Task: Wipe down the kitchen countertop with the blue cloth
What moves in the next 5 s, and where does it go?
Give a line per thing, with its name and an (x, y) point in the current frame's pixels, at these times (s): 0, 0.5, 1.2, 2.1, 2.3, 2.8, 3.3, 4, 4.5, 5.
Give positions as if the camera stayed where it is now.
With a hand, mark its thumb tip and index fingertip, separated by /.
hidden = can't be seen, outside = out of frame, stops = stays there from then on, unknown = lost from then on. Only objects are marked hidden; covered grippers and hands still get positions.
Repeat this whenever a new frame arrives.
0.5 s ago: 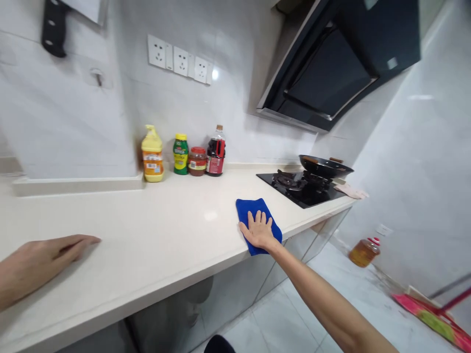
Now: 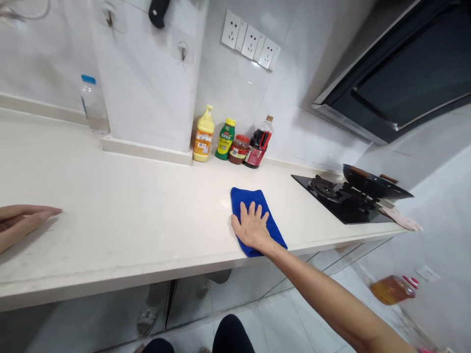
blue cloth: (255, 221) (228, 204) (230, 224) (286, 221) (285, 228) (234, 225) (179, 207) (124, 192) (107, 191) (106, 215)
right hand: (233, 217)/(243, 203) (204, 198)/(215, 187) (210, 209)/(210, 196) (273, 214)/(266, 204) (268, 217)/(263, 206) (213, 212)/(219, 200) (153, 194)/(165, 184) (85, 183)/(101, 172) (62, 193)/(67, 179) (54, 213)/(72, 194)

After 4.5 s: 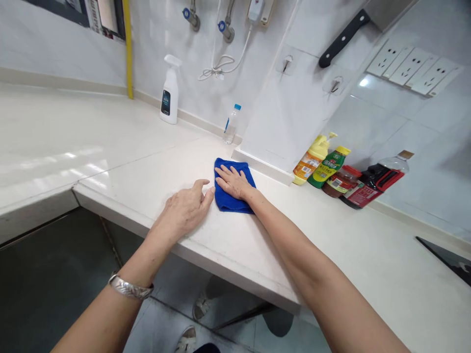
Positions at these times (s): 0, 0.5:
blue cloth: (235, 185) (235, 206)
right hand: (216, 180)/(215, 169) (217, 194)/(220, 182)

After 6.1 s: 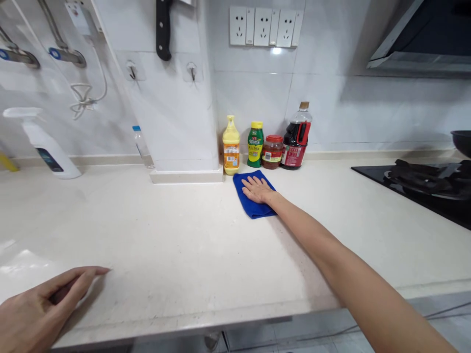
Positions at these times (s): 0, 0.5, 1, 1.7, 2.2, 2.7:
blue cloth: (255, 194) (245, 211) (242, 217) (238, 201) (237, 199) (269, 199)

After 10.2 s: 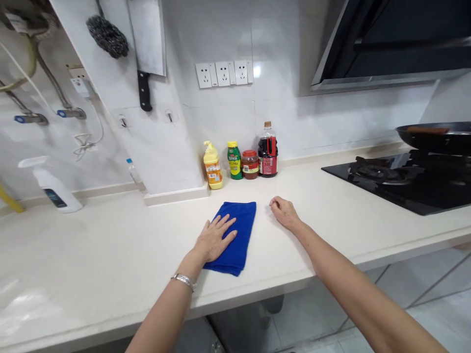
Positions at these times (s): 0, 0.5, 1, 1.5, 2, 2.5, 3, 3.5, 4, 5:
blue cloth: (230, 236) (170, 242) (162, 256) (160, 259) (178, 236) (185, 224) (191, 240) (202, 257) (191, 250) (130, 240)
left hand: (237, 232)/(236, 220) (176, 237)/(178, 225) (169, 255)/(167, 238) (191, 246)/(184, 231) (199, 225)/(197, 216) (205, 217)/(203, 208) (214, 232)/(209, 220) (227, 245)/(219, 230) (215, 240)/(213, 227) (154, 228)/(151, 221)
right hand: (274, 204)/(270, 207) (274, 204)/(271, 207) (274, 206)/(270, 209) (268, 210)/(266, 212) (263, 213)/(262, 212) (261, 210)/(262, 210) (261, 209)/(261, 209) (262, 210)/(262, 209) (264, 210)/(264, 213) (267, 210)/(267, 215)

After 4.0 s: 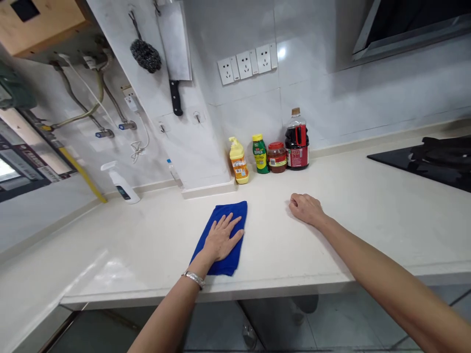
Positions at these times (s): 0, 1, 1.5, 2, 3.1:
blue cloth: (222, 238) (173, 226) (157, 241) (163, 257) (248, 254)
left hand: (243, 231)/(240, 219) (190, 217)/(188, 211) (176, 229)/(170, 222) (185, 242)/(176, 234) (275, 245)/(261, 226)

